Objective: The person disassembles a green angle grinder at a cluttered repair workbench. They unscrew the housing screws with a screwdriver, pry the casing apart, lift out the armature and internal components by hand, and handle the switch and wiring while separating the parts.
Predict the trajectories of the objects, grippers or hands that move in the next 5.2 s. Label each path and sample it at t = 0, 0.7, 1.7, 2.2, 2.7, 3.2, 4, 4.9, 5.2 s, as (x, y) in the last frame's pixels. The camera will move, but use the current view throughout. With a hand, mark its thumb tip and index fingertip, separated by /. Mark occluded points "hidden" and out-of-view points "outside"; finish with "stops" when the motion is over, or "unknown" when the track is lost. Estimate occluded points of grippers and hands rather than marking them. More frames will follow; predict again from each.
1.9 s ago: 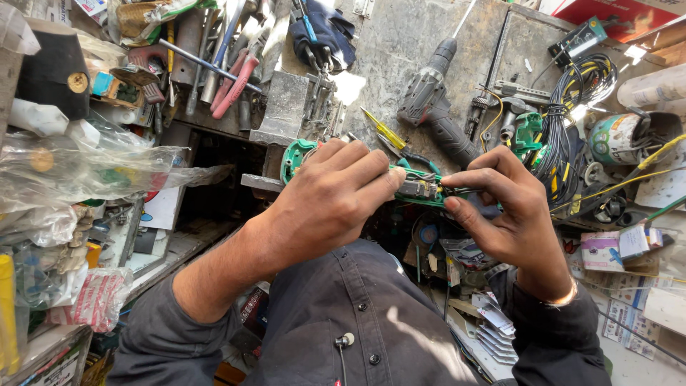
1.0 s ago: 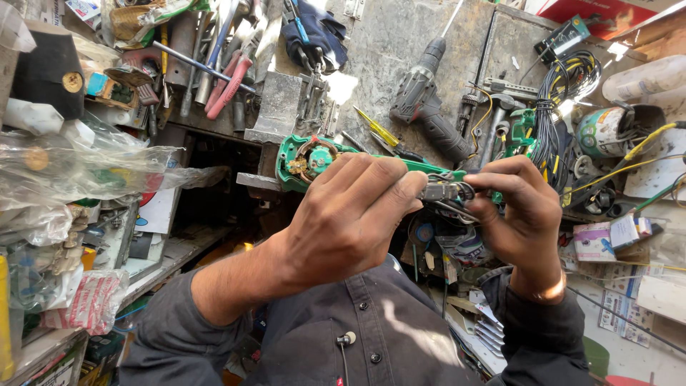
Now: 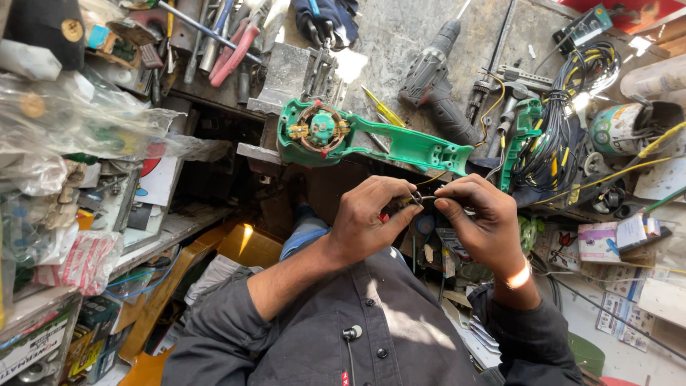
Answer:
black trigger switch with red lever and wires: (401, 204) (392, 198) (378, 191) (384, 183) (396, 187) (400, 190) hidden hidden hidden
left hand: (417, 210)/(408, 195) (403, 202)/(401, 191) (391, 196)/(391, 185) (397, 188)/(397, 179) (408, 198)/(410, 184) (406, 212)/(406, 197) (414, 201)/(415, 194) (426, 169)/(425, 158) (404, 138)/(409, 148)
right hand: (438, 202)/(442, 194) (418, 198)/(421, 192) (419, 199)/(419, 190) (417, 196)/(419, 190) (421, 194)/(420, 187) (431, 197)/(432, 195) (422, 197)/(430, 189) (429, 177)/(430, 173) (433, 172)/(434, 167)

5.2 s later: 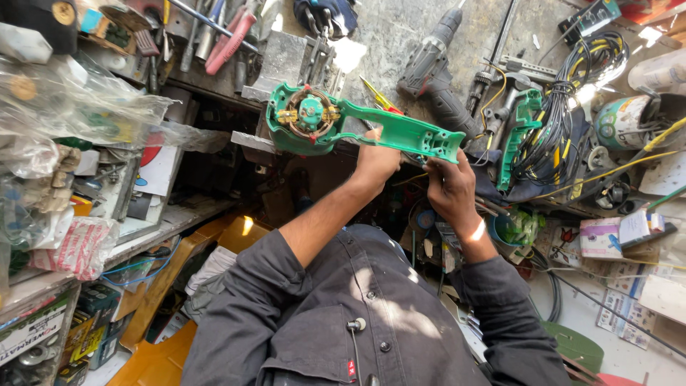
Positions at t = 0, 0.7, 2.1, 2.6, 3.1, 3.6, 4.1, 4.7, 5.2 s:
black trigger switch with red lever and wires: hidden hidden (419, 169) (430, 163) (433, 167) (440, 168) (440, 167) (447, 166) (450, 170)
left hand: (402, 129)/(408, 139) (409, 134)/(407, 136) (422, 149)/(417, 146) (427, 147)/(418, 146) (432, 156)/(426, 143) (435, 157)/(437, 145) (428, 149)/(425, 148) (434, 149)/(428, 149) (433, 145)/(425, 147)
right hand: (431, 164)/(432, 158) (445, 165)/(444, 159) (444, 180)/(450, 178) (441, 167)/(447, 156) (445, 162)/(451, 158) (453, 155)/(465, 147) (454, 163)/(456, 157) (443, 176)/(458, 162) (451, 179)/(462, 165)

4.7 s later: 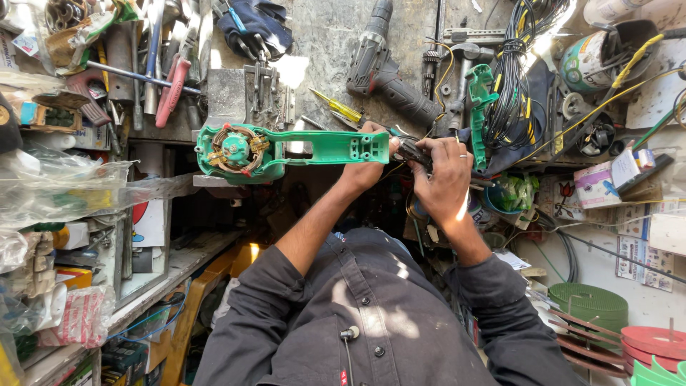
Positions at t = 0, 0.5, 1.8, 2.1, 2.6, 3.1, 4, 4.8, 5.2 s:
black trigger switch with red lever and wires: (414, 152) (416, 156) (416, 148) (427, 141) (469, 106) (374, 203) (326, 191) (321, 144) (333, 125)
left hand: (398, 139)/(393, 140) (396, 134)/(390, 138) (396, 151)/(396, 149) (380, 135)/(388, 130) (392, 191)/(407, 177) (389, 220)/(378, 181) (322, 214)/(300, 175) (323, 173)/(303, 139) (297, 147)/(306, 100)
right hand: (411, 163)/(421, 146) (421, 164)/(426, 148) (424, 157)/(425, 141) (425, 155)/(439, 138) (469, 128)/(483, 103) (388, 224)/(396, 176) (414, 185)/(415, 180) (383, 143)/(400, 110) (358, 141)/(359, 104)

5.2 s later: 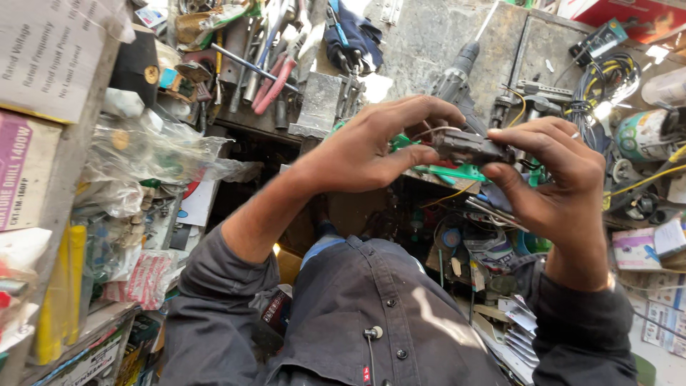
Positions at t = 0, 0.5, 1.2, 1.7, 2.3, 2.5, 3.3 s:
black trigger switch with red lever and wires: (467, 147) (443, 153) (431, 160) (446, 165) (446, 165) (443, 164) (447, 169)
left hand: (429, 160)/(455, 122) (399, 136)/(431, 125) (394, 155)/(420, 143) (426, 178)/(413, 149) (423, 175)/(404, 154) (423, 167)/(410, 148) (413, 172)/(404, 155)
right hand: (479, 165)/(495, 134) (468, 176)/(477, 147) (456, 183)/(456, 151) (483, 186)/(484, 160) (473, 177)/(473, 153) (468, 183)/(476, 153) (472, 180)/(477, 157)

